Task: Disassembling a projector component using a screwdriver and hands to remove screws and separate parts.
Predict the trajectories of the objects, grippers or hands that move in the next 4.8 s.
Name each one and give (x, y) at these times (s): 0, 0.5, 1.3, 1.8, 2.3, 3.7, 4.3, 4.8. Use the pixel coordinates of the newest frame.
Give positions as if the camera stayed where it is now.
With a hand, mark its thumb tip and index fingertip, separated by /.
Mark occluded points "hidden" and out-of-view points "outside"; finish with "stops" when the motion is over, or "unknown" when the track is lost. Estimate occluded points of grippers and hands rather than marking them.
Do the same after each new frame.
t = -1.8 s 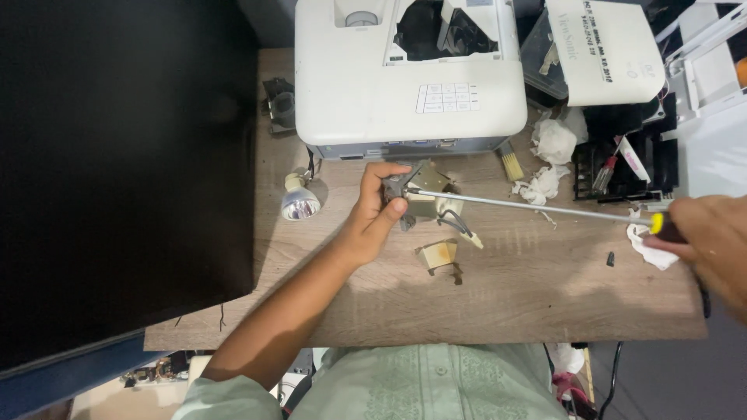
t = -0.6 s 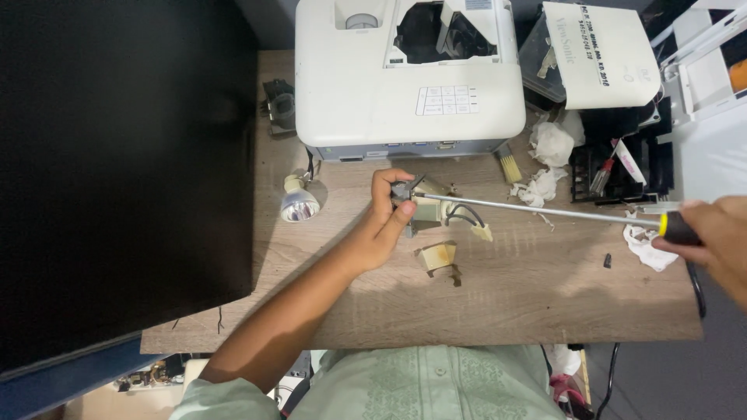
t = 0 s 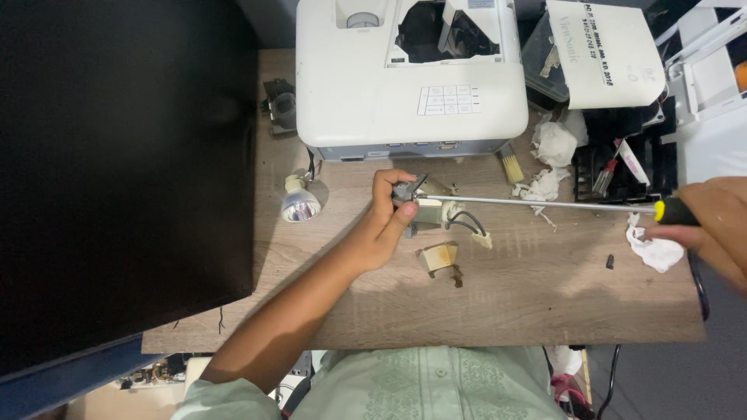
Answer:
long screwdriver with black and yellow handle: (606, 207) (598, 218) (610, 208) (455, 176) (426, 191) (461, 153) (432, 180) (454, 140)
projector lamp module with wire connector: (425, 205) (424, 204) (421, 203) (412, 223) (416, 226) (390, 205) (391, 210) (410, 214)
left hand: (409, 205)/(411, 183) (410, 204)/(411, 182) (394, 199)/(406, 180) (381, 199)/(422, 198) (394, 199)/(432, 197) (365, 201)/(391, 172) (363, 198)/(389, 173) (386, 206)/(404, 179)
right hand: (645, 241)/(659, 214) (668, 244)/(664, 224) (660, 253)/(671, 214) (432, 282)/(456, 201) (429, 260)/(447, 197) (486, 195)/(483, 180) (467, 202)/(461, 193) (436, 206)/(440, 191)

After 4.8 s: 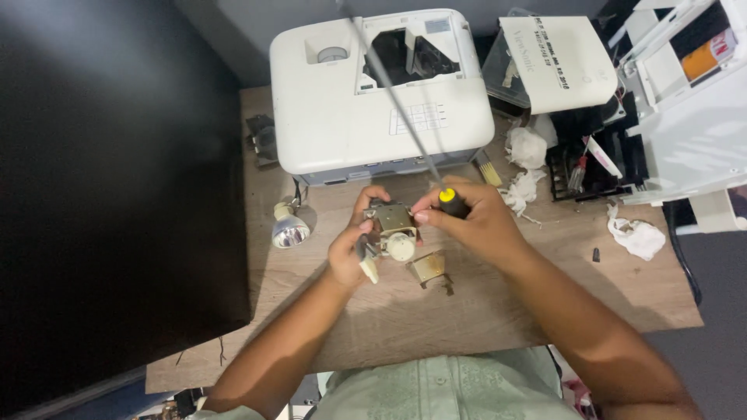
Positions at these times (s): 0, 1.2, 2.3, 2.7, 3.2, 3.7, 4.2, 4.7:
long screwdriver with black and yellow handle: (425, 155) (385, 152) (439, 135) (537, 219) (544, 229) (546, 228) (545, 218) (538, 194)
projector lamp module with wire connector: (393, 229) (396, 223) (386, 217) (383, 213) (382, 209) (380, 209) (379, 207) (375, 204)
left hand: (369, 223)/(385, 196) (375, 224)/(402, 182) (361, 213)/(387, 183) (357, 216)/(381, 185) (359, 215)/(378, 184) (357, 212)/(375, 183) (359, 216)/(372, 181) (359, 214)/(365, 177)
right hand: (416, 219)/(418, 204) (412, 208)/(415, 195) (460, 203)/(464, 184) (573, 242)/(570, 213) (585, 251)/(582, 223) (585, 250)/(581, 224) (586, 240)/(576, 202) (579, 214)/(571, 180)

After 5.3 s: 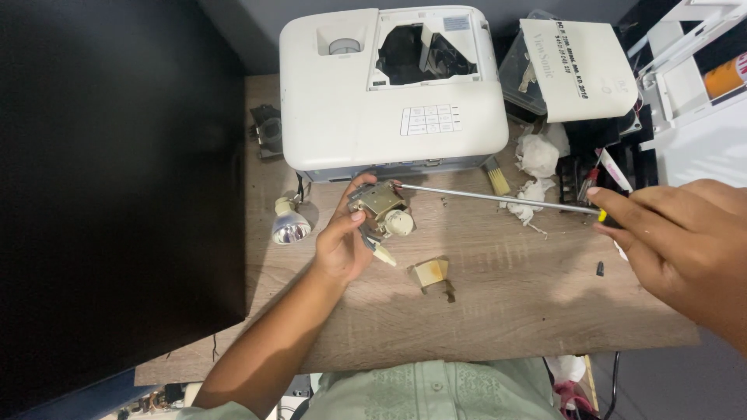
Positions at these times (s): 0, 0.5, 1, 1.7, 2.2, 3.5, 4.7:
long screwdriver with black and yellow handle: (556, 205) (561, 202) (535, 148) (510, 163) (513, 146) (525, 166) (528, 181)
projector lamp module with wire connector: (383, 208) (385, 209) (378, 200) (374, 198) (361, 194) (365, 199) (364, 205)
left hand: (362, 217)/(373, 179) (368, 218)/(374, 181) (378, 214)/(359, 179) (374, 214)/(351, 179) (362, 211)/(342, 176) (362, 216)/(347, 180) (359, 224)/(348, 183)
right hand: (603, 228)/(594, 194) (618, 220)/(597, 188) (575, 131)/(583, 114) (539, 164)/(560, 142) (543, 150)/(581, 129) (560, 186)/(587, 149) (581, 202)/(593, 170)

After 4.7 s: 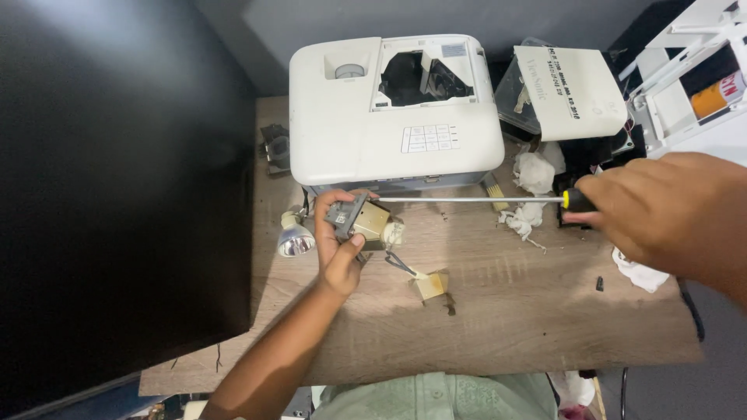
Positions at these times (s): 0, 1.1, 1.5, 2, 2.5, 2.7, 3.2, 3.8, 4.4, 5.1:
long screwdriver with black and yellow handle: (524, 199) (524, 203) (524, 216) (537, 222) (522, 205) (520, 201) (525, 205) (522, 206) (530, 219) (522, 207)
right hand: (575, 220)/(585, 189) (576, 208)/(580, 191) (577, 242)/(571, 201) (585, 247)/(596, 227) (566, 199)/(583, 186) (567, 214)/(576, 189) (574, 200)/(578, 189) (569, 229)/(572, 197) (574, 262)/(591, 211) (553, 223)/(587, 201)

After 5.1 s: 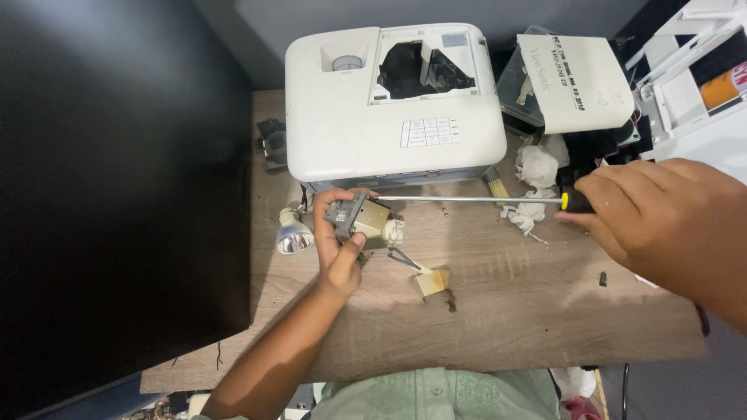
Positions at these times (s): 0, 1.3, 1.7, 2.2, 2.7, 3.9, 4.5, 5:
long screwdriver with black and yellow handle: (524, 199) (540, 222) (522, 210) (515, 200) (503, 189) (488, 201) (481, 205) (490, 208)
left hand: (362, 234)/(349, 197) (338, 224)/(364, 194) (350, 227)/(375, 199) (356, 227)/(378, 200) (351, 223)/(372, 197) (349, 223)/(366, 195) (355, 227)/(371, 199) (365, 239)/(361, 202)
right hand: (556, 216)/(591, 193) (585, 213)/(585, 213) (582, 216)/(568, 199) (541, 204)/(553, 185) (557, 188)/(520, 172) (506, 189)/(537, 192) (516, 185)/(523, 212) (508, 196)/(543, 231)

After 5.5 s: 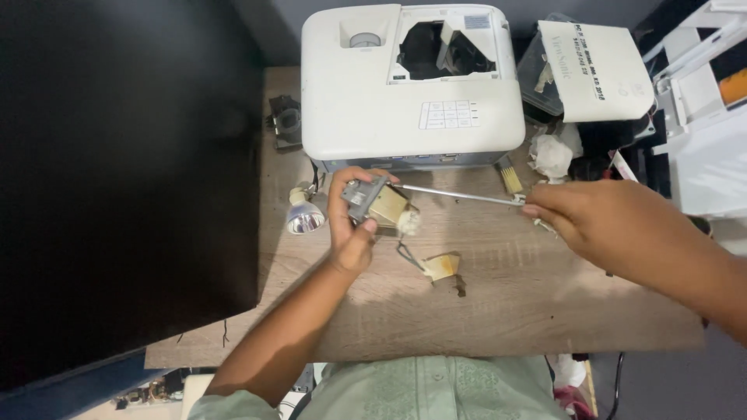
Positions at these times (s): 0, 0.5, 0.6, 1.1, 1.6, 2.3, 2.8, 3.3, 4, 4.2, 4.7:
long screwdriver with black and yellow handle: (517, 203) (497, 283) (495, 287) (533, 266) (537, 263) (560, 255) (568, 231) (579, 219) (574, 206) (578, 218) (572, 218)
projector lamp module with wire connector: (383, 205) (375, 201) (379, 199) (393, 205) (392, 205) (400, 206) stops
left hand: (376, 219)/(371, 179) (356, 208)/(374, 176) (357, 208)/(374, 174) (379, 214)/(387, 177) (381, 213)/(387, 178) (393, 214)/(389, 177) (395, 210)/(392, 178) stops
right hand: (535, 216)/(544, 229) (491, 333)/(475, 291) (494, 363)/(481, 293) (586, 296)/(582, 269) (595, 292)/(587, 269) (624, 280)/(603, 247) (632, 255)/(622, 226) (660, 237)/(644, 202) (663, 220)/(656, 190) (647, 236)/(655, 205) (641, 243)/(638, 204)

